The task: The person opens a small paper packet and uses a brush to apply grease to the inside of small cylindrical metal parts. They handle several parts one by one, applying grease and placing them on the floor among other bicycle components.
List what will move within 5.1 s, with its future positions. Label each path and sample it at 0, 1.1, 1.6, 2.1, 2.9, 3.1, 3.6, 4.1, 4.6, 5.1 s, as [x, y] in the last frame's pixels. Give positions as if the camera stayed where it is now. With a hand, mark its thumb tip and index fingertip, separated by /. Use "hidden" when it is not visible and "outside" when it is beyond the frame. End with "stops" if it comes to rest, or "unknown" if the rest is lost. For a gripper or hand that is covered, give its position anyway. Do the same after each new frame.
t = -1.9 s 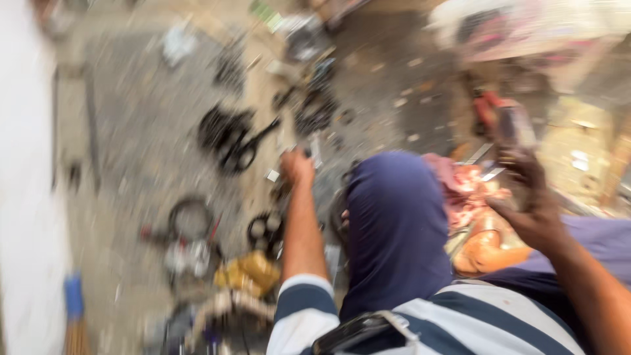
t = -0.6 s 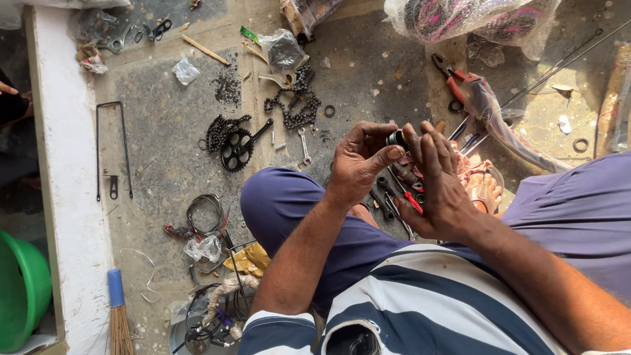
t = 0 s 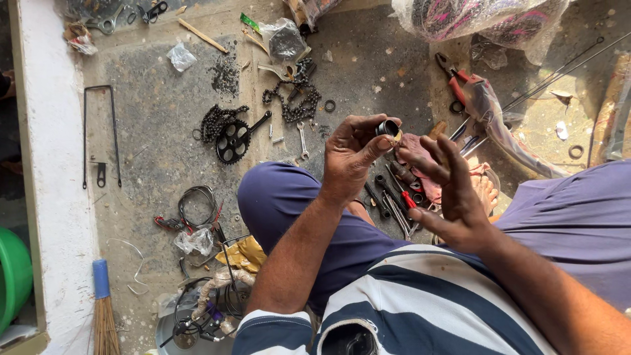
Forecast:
black metal bearing cup: [388, 130] [397, 136] [409, 148] [402, 141] [395, 132] [407, 139] [392, 129] [383, 120] [317, 101] [171, 212]
left hand: [387, 144]/[385, 124] [393, 153]/[394, 128] [399, 157]/[408, 138] [397, 157]/[395, 133] [394, 152]/[391, 128] [402, 153]/[400, 129] [393, 146]/[390, 123] [377, 136]/[371, 117] [317, 116]/[306, 101] [180, 217]/[165, 212]
right hand: [412, 212]/[441, 134] [420, 204]/[416, 151] [420, 182]/[428, 140] [407, 199]/[425, 143] [419, 204]/[443, 131] [409, 185]/[425, 136] [416, 189]/[409, 145] [405, 172]/[398, 126] [410, 173]/[418, 166] [390, 173]/[391, 164]

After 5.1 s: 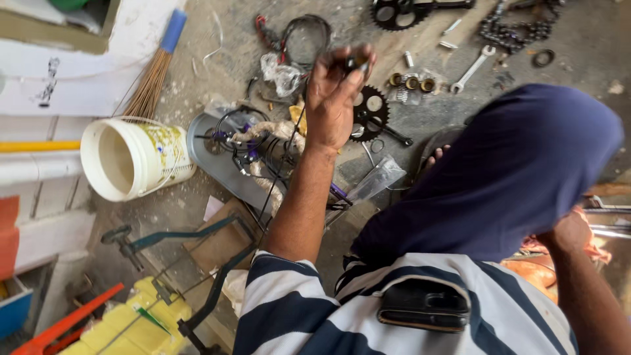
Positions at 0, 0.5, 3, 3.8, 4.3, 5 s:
yellow grease packet: [299, 116] [299, 116] [483, 80] outside outside outside
pink cloth rag: [577, 235] hidden [569, 262] stops
left hand: [357, 78]/[350, 58] [329, 105]/[321, 101] [461, 70]/[445, 58] outside outside outside/[630, 231]
right hand: [521, 207]/[532, 200] [534, 190]/[545, 175] outside outside outside outside

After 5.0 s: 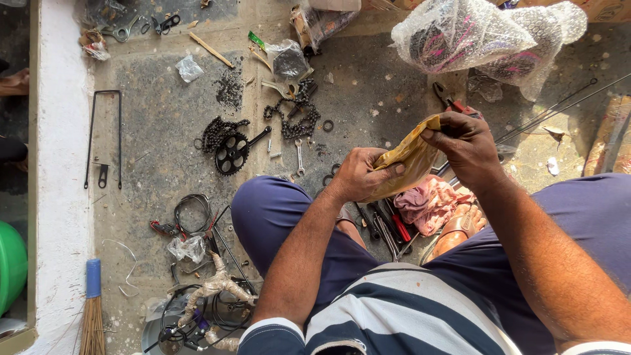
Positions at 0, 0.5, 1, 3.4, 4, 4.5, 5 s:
black metal bearing cup: hidden hidden hidden [172, 213] [392, 145] [387, 149] [389, 155]
yellow grease packet: [406, 160] [405, 163] [404, 164] [235, 269] stops
left hand: [404, 170]/[398, 165] [401, 173]/[397, 166] [401, 173]/[396, 164] [175, 222]/[168, 209] [379, 144]/[394, 130] [375, 147]/[391, 139] [377, 150]/[394, 142]
right hand: [426, 135]/[424, 126] [426, 136]/[420, 126] [427, 136]/[420, 127] [419, 142]/[408, 119] [429, 157]/[420, 134] [421, 161]/[403, 149] [406, 188]/[406, 153]

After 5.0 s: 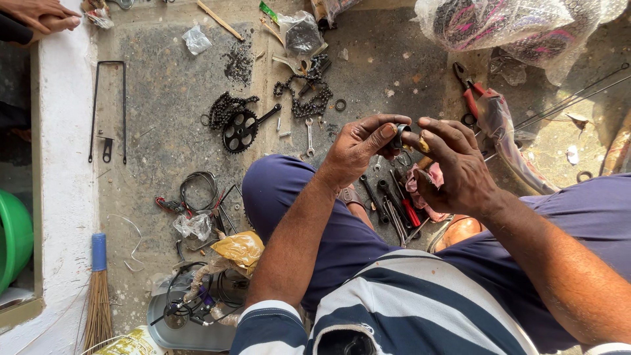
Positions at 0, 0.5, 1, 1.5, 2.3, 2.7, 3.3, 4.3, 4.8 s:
black metal bearing cup: [400, 136] [400, 128] [404, 131] [398, 123] [394, 126] [398, 130] [395, 129] [399, 126] [409, 140]
left hand: [389, 130]/[406, 122] [392, 143]/[398, 112] [395, 145]/[401, 123] [392, 143]/[386, 118] [390, 145]/[383, 119] [391, 147]/[388, 123] [393, 149]/[390, 123] [381, 132]/[401, 106] [393, 134]/[415, 118]
right hand: [417, 171]/[420, 133] [427, 169]/[438, 119] [419, 160]/[429, 122] [413, 166]/[427, 122] [412, 171]/[440, 112] [410, 165]/[439, 118] [408, 171]/[413, 132] [426, 184]/[474, 105] [407, 189]/[453, 108]

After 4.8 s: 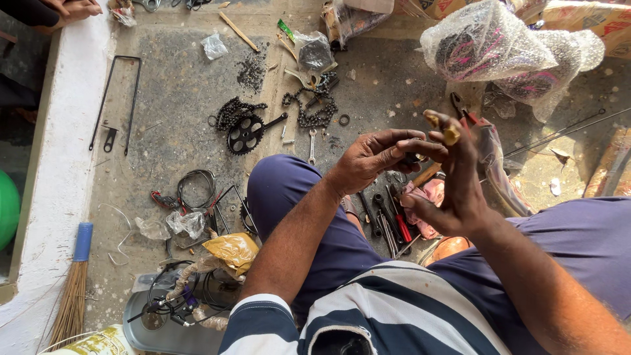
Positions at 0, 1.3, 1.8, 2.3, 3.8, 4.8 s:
black metal bearing cup: [411, 156] [263, 188] [270, 166] [285, 177] stops
left hand: [398, 148]/[418, 136] [273, 189]/[261, 184] [272, 168]/[257, 167] [232, 134]/[229, 137] [376, 126]/[371, 136] [456, 180]/[470, 168]

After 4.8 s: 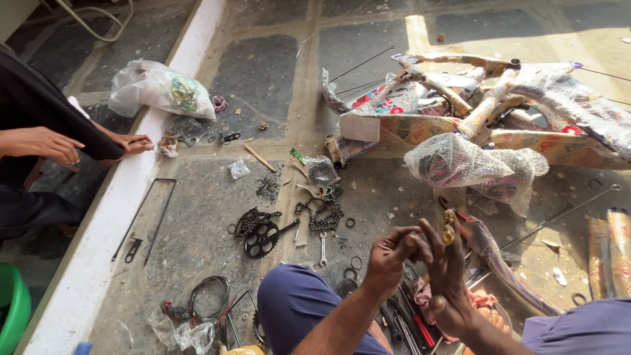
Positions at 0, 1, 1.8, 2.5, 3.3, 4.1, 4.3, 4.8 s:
thin metal bearing ring: [418, 247] [407, 227] [405, 230] [415, 239] [407, 229] [404, 226] stops
left hand: [407, 240]/[418, 232] [401, 236]/[402, 216] [400, 241]/[399, 217] [413, 254]/[413, 227] [402, 239]/[402, 219] [403, 241]/[396, 217] [403, 243]/[397, 214] [397, 238]/[394, 213]
right hand: [446, 299]/[462, 228] [444, 291]/[459, 220] [439, 303]/[456, 239] [424, 288]/[454, 220] [413, 288]/[450, 227] [401, 288]/[440, 234] [403, 286]/[439, 234] [419, 292]/[457, 238]

